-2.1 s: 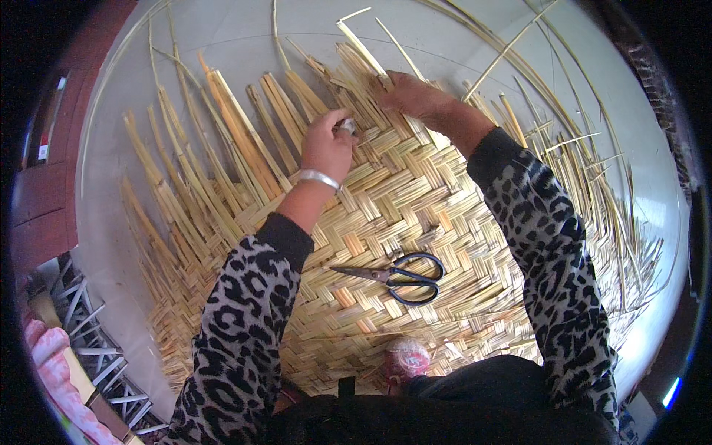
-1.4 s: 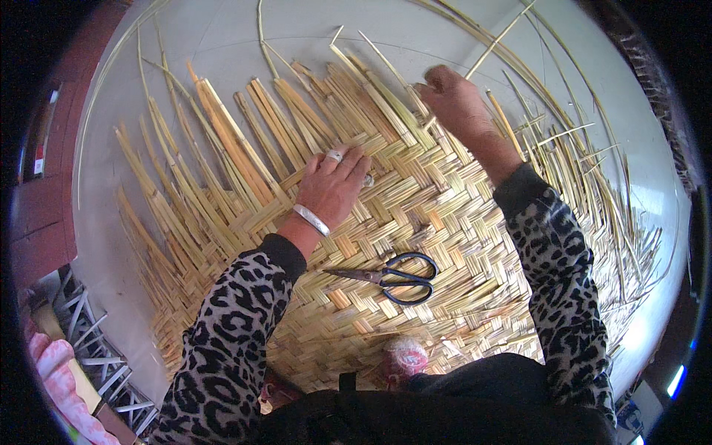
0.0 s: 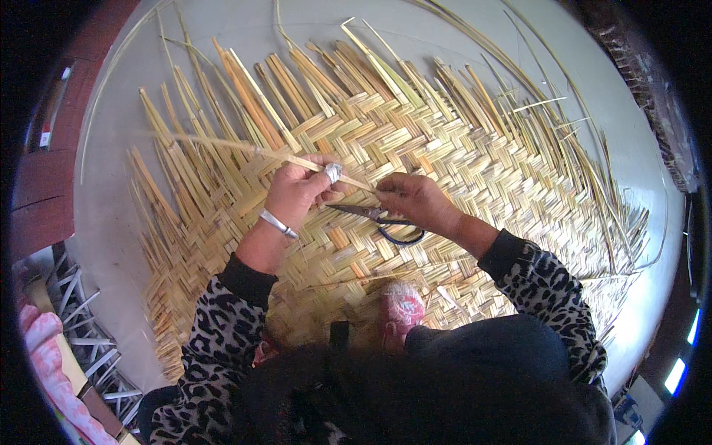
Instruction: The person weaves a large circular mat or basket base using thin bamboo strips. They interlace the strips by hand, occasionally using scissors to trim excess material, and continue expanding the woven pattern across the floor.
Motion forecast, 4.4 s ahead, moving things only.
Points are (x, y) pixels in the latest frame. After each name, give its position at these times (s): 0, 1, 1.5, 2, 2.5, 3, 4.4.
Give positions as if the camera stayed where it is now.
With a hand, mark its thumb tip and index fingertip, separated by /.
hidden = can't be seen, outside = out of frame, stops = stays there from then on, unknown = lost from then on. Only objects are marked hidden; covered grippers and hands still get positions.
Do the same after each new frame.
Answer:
long flat bamboo strip: (273, 155) (300, 175) (332, 205) (306, 174) (256, 175) (222, 178) outside
left hand: (331, 170)/(335, 164) (339, 191)/(340, 190) (357, 220)/(354, 220) (351, 214)/(350, 209) (247, 156)/(249, 151) (142, 147)/(145, 144) (125, 216)/(129, 210)
right hand: (380, 199)/(382, 194) (378, 220)/(378, 210) (381, 247)/(382, 246) (382, 254)/(392, 253) (412, 245)/(418, 245) (429, 235)/(433, 232) (511, 119)/(510, 108)

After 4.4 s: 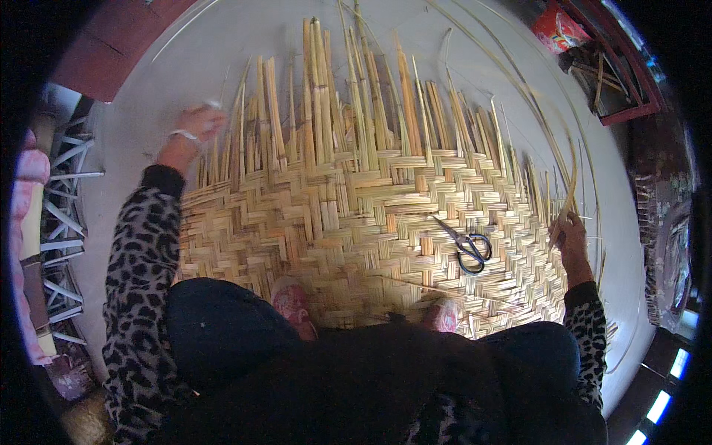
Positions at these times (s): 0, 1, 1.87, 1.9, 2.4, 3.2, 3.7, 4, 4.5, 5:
long flat bamboo strip: (534, 106) (370, 80) (353, 101) (354, 102) (357, 103) (363, 112) (338, 104) (307, 119) (305, 125) (304, 125)
left hand: (213, 112)/(218, 110) (339, 110)/(326, 113) (340, 110)/(331, 120) (341, 109)/(332, 119) (343, 114)/(338, 122) (344, 80)/(353, 88) (315, 75)/(315, 72) (298, 114)/(299, 100) (306, 127)/(307, 123) (311, 128)/(309, 123)
right hand: (563, 218)/(563, 211) (374, 130)/(377, 131) (348, 127)/(351, 126) (348, 127)/(351, 126) (355, 109)/(356, 122) (376, 129)/(377, 128) (381, 126)/(384, 125) (374, 131)/(378, 128) (385, 127)/(379, 124) (383, 120)/(378, 117)

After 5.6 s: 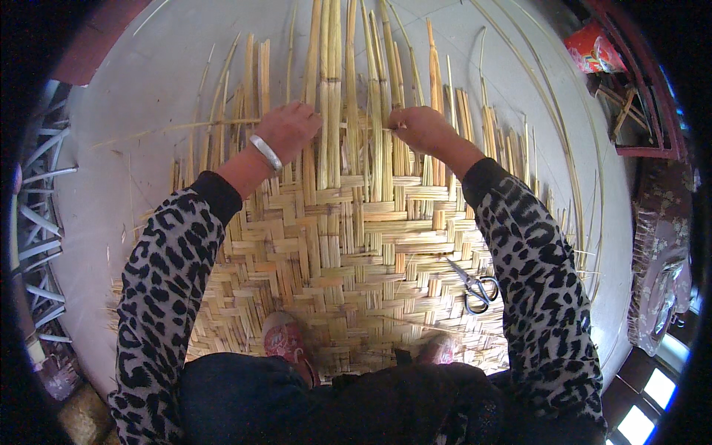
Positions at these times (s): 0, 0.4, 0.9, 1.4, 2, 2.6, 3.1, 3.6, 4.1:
long flat bamboo strip: (306, 122) (310, 123) (315, 132) (307, 127) (346, 146) (350, 169) (358, 167) (359, 166) (348, 177)
left hand: (307, 127)/(311, 124) (311, 120)/(308, 117) (312, 132)/(313, 122) (345, 157)/(332, 157) (346, 165)/(330, 163) (296, 167)/(283, 169) (295, 172)/(281, 170) (299, 173)/(286, 169) (312, 169)/(293, 171)
right hand: (394, 129)/(392, 125) (391, 133)/(400, 127) (412, 143)/(416, 143) (386, 140)/(390, 136) (391, 147)/(393, 145) (436, 166)/(437, 163) (428, 165)/(435, 164) (436, 167)/(445, 168) (392, 168)/(404, 166)

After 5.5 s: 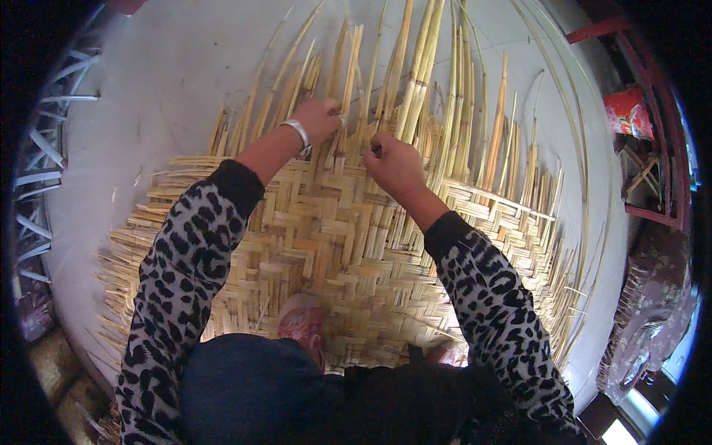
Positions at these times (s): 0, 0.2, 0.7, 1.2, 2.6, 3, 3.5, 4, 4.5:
long flat bamboo strip: (373, 156) (375, 157) (379, 158) (363, 154) (339, 151) (332, 152) (330, 153) (322, 155) (324, 158)
left hand: (344, 119)/(338, 114) (357, 124)/(345, 122) (367, 118)/(356, 121) (314, 131)/(318, 124) (305, 125)/(298, 119) (303, 128)/(302, 128) (297, 138)/(299, 134) (266, 144)/(270, 134) (266, 143)/(267, 133)
right hand: (366, 151)/(376, 148) (370, 153)/(377, 147) (372, 153)/(378, 144) (368, 159)/(368, 150) (317, 146)/(325, 146) (315, 146)/(326, 141) (312, 150)/(318, 143) (312, 155)/(312, 142) (305, 127)/(308, 126)

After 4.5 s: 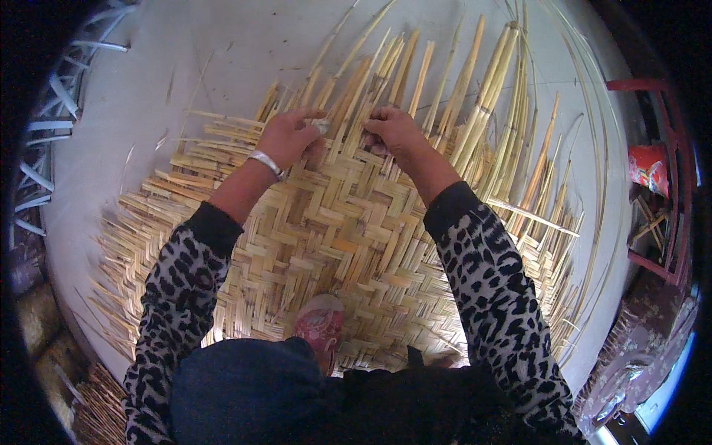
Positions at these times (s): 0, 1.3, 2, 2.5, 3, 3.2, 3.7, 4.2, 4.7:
left hand: (320, 132)/(320, 120) (354, 138)/(340, 127) (350, 137)/(344, 123) (348, 132)/(343, 125) (359, 145)/(343, 120) (357, 148)/(341, 117) (359, 181)/(344, 125) (362, 179)/(349, 128) (360, 152)/(351, 115)
right hand: (362, 123)/(364, 123) (347, 188)/(360, 184) (342, 189)/(349, 188) (341, 191)/(351, 191) (392, 260)/(402, 258) (452, 307)/(458, 304) (490, 327)/(502, 325) (492, 316)/(499, 315) (497, 333)/(505, 324)

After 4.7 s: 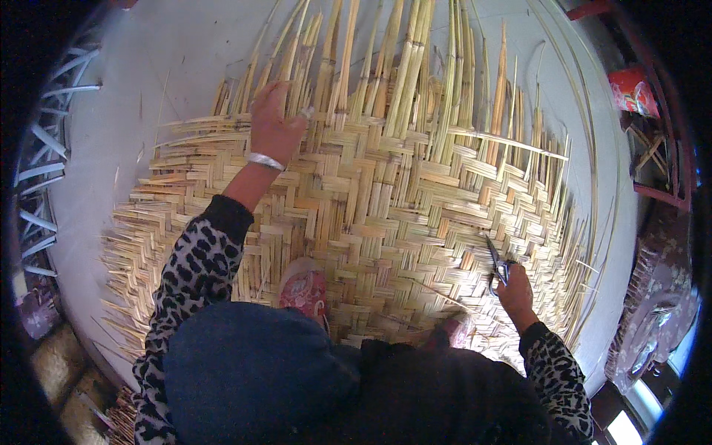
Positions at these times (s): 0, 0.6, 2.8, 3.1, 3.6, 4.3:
black-handled scissors: (497, 267) hidden (496, 272) (485, 267) (306, 100) (295, 111)
thin bamboo strip end: (287, 29) (287, 29) (285, 14) (279, 12) outside (247, 24)
left hand: (306, 114)/(290, 84) (341, 89)/(330, 83) (272, 88)/(269, 92) (271, 71)/(267, 73) (264, 54)/(264, 52) (253, 82)/(250, 80)
right hand: (504, 281)/(510, 270) (368, 194)/(367, 178) (493, 291)/(502, 284) (481, 282)/(494, 276) (316, 114)/(341, 98) (312, 129)/(335, 119)

